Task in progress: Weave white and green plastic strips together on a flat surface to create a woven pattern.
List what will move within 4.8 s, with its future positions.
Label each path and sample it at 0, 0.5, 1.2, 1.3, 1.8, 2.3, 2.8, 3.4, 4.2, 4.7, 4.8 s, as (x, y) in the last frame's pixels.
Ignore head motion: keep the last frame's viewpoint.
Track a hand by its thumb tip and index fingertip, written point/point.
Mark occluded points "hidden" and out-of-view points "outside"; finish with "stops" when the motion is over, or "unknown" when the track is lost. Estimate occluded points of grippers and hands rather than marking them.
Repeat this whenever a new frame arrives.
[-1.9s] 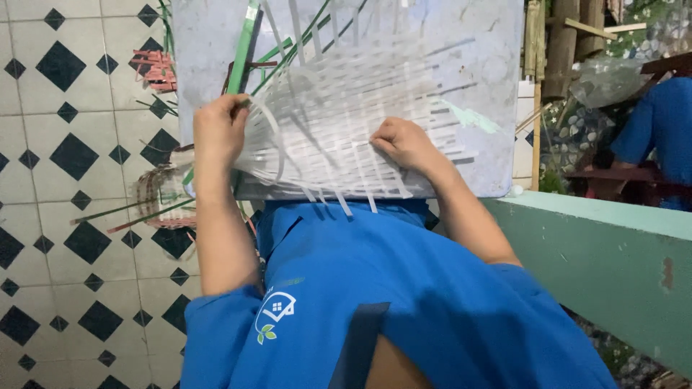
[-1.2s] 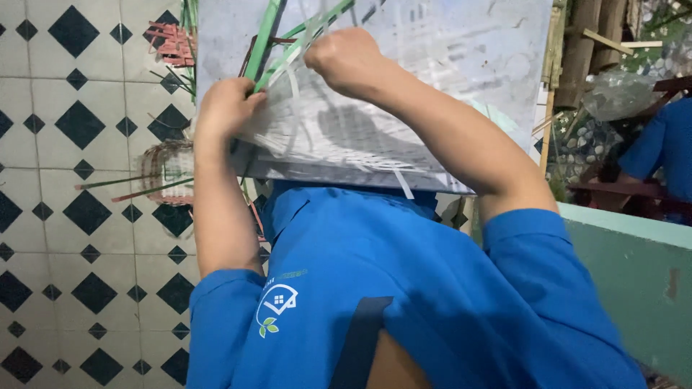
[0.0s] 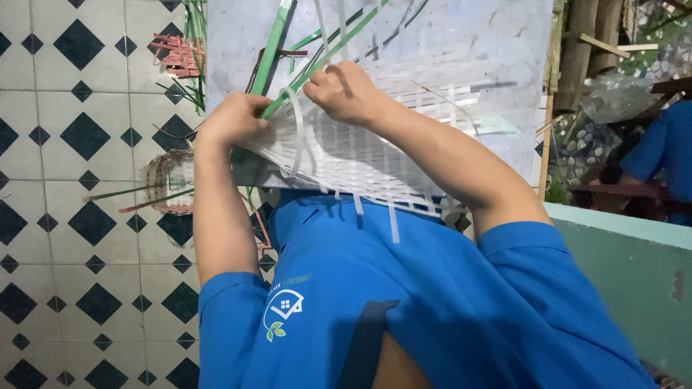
woven white plastic strip mat: (357, 146) (360, 138) (376, 131) (376, 130) (374, 132) (378, 135) (377, 134) (379, 142) (376, 148) (373, 153) (373, 153)
long green plastic strip: (318, 63) (319, 60) (325, 67) (326, 70) (325, 69) (332, 72) (326, 76) (340, 69) (351, 72) (356, 73) (357, 71)
left hand: (262, 125)/(278, 113) (253, 123)/(271, 116) (271, 126)/(283, 116) (274, 127)/(281, 115) (268, 138)/(266, 126) (274, 139)/(271, 128) (275, 138)/(269, 129) (277, 129)/(265, 130) (294, 123)/(280, 126) (301, 123)/(295, 121) (304, 123)/(297, 122)
right hand: (335, 85)/(327, 95) (301, 84)/(305, 90) (285, 114)/(290, 115) (286, 110)/(291, 113) (293, 101)/(294, 101) (289, 111)/(293, 113) (283, 113)/(286, 118) (365, 94)/(360, 99) (335, 98)/(336, 102) (323, 104)/(329, 109) (320, 105)/(326, 110)

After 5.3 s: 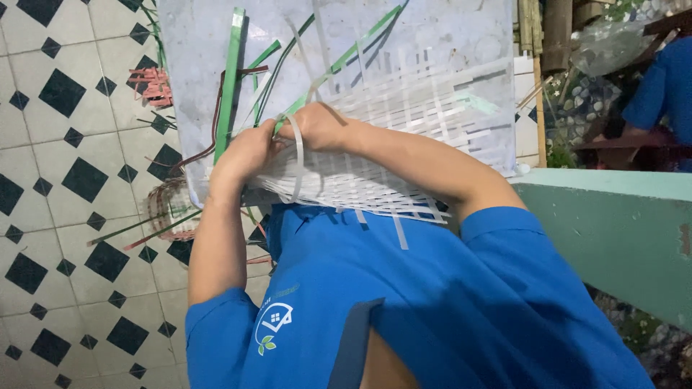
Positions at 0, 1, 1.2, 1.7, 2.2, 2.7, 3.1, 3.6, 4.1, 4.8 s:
long green plastic strip: (324, 78) (318, 71) (319, 68) (316, 72) (321, 63) (327, 60) (327, 57) (329, 58) (332, 60) (337, 59)
left hand: (283, 147)/(275, 137) (280, 131)/(274, 115) (282, 121)/(284, 101) (281, 113)/(293, 79) (303, 95)/(305, 96) (303, 93)/(301, 96) (301, 91)/(304, 92) (303, 99)/(306, 95) (303, 112)/(308, 102) (305, 107)/(309, 91)
right hand: (288, 133)/(294, 136) (390, 122)/(374, 105) (381, 113)/(370, 107) (367, 107)/(363, 115) (365, 107)/(361, 112) (368, 108)/(364, 109) (368, 111)/(363, 107) (362, 128)/(346, 102) (371, 117)/(361, 105) (375, 117)/(374, 112)

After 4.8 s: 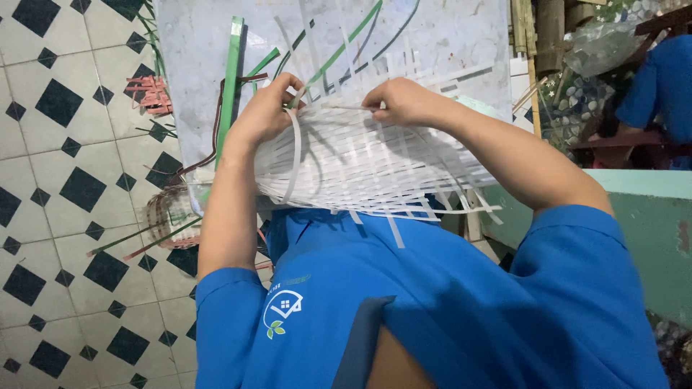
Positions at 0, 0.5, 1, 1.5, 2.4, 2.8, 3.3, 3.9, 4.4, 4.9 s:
woven white plastic strip mat: (355, 157) (345, 155) (338, 154) (338, 157) (341, 157) (338, 155) (341, 159) (343, 155) (346, 152) (348, 148)
long green plastic strip: (328, 63) (323, 72) (318, 67) (309, 64) (272, 57) (279, 46) (302, 54) (295, 55) (296, 53) (295, 48)
left hand: (298, 111)/(301, 94) (284, 126)/(300, 87) (295, 89)/(296, 103) (282, 97)/(299, 94) (241, 65)/(206, 24) (257, 56)/(254, 14) (286, 100)/(290, 108) (288, 106)/(300, 98) (294, 104)/(300, 100) (280, 104)/(300, 100)
right hand: (368, 119)/(366, 114) (356, 126)/(347, 123) (348, 123)/(341, 125) (347, 126)/(341, 129) (350, 125)/(343, 124) (349, 127)/(344, 126) (353, 125)/(347, 126) (353, 122)/(348, 124) (353, 121)/(349, 118) (355, 98)/(342, 83)

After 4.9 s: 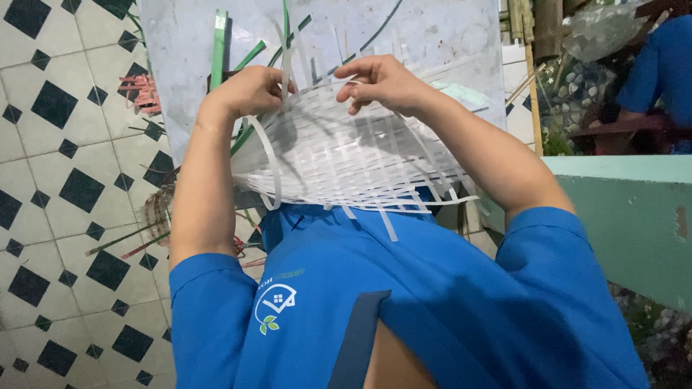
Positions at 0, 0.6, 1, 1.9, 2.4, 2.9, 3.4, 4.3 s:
woven white plastic strip mat: (344, 146) (344, 143) (343, 145) (345, 140) (345, 141) (346, 143) (348, 153) (343, 160)
left hand: (274, 103)/(294, 98) (278, 109)/(285, 106) (283, 111)/(294, 103) (281, 114)/(274, 112) (278, 112)/(291, 106) (283, 114)/(290, 103) (288, 115)/(301, 119) (281, 123)/(281, 131)
right hand: (349, 95)/(336, 80) (341, 84)/(332, 69) (345, 88)/(338, 76) (315, 109)/(302, 92) (334, 102)/(312, 79) (362, 61)/(340, 62) (338, 54)/(326, 69) (280, 90)/(299, 107)

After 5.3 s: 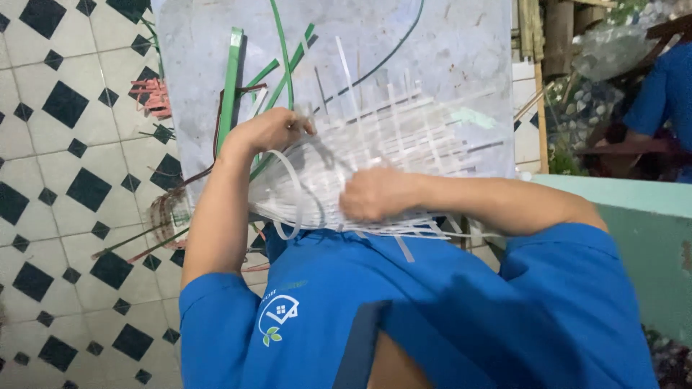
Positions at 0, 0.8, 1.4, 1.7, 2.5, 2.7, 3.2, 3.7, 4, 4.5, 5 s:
left hand: (298, 133)/(310, 135) (293, 128)/(298, 132) (296, 129)/(309, 130) (296, 132)/(308, 129) (299, 135)/(297, 132) (298, 137)/(296, 133) (300, 132)/(293, 129) (296, 128)/(292, 125) (301, 128)/(296, 126) (299, 123)/(304, 103) (300, 119)/(309, 108)
right hand: (349, 203)/(351, 204) (307, 119)/(301, 113) (322, 138)/(322, 134) (315, 148)/(310, 144) (323, 141)/(307, 125) (321, 142)/(305, 130) (315, 140)/(309, 132) (317, 131)/(316, 127) (315, 134)/(316, 130) (324, 119)/(322, 114) (328, 118)/(319, 103)

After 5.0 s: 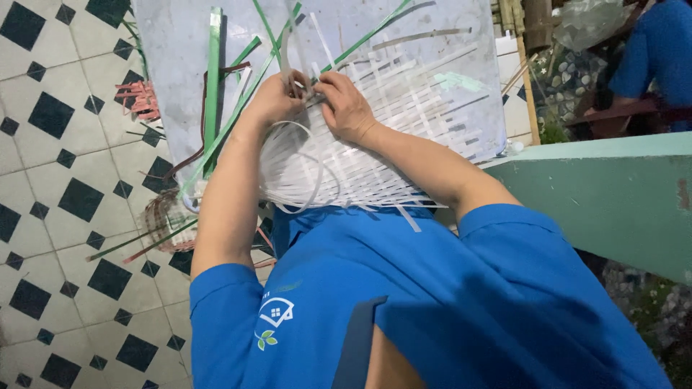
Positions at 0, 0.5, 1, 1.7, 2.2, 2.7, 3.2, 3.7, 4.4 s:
long green plastic strip: (277, 49) (270, 48) (267, 41) (269, 30) (271, 27) (275, 25) (275, 24) (270, 19) (270, 18)
left hand: (299, 103)/(307, 92) (305, 98)/(299, 99) (306, 104)/(301, 100) (308, 95)/(305, 92) (305, 90)/(301, 87) (307, 89)/(304, 87) (305, 90)/(301, 85) (307, 94)/(301, 85) (310, 94)/(302, 84)
right hand: (326, 102)/(316, 87) (320, 104)/(315, 95) (324, 103)/(314, 73) (325, 88)/(329, 58) (321, 76)/(332, 52) (325, 77)/(334, 66) (318, 80)/(323, 71) (309, 79)/(304, 76) (306, 80)/(310, 78)

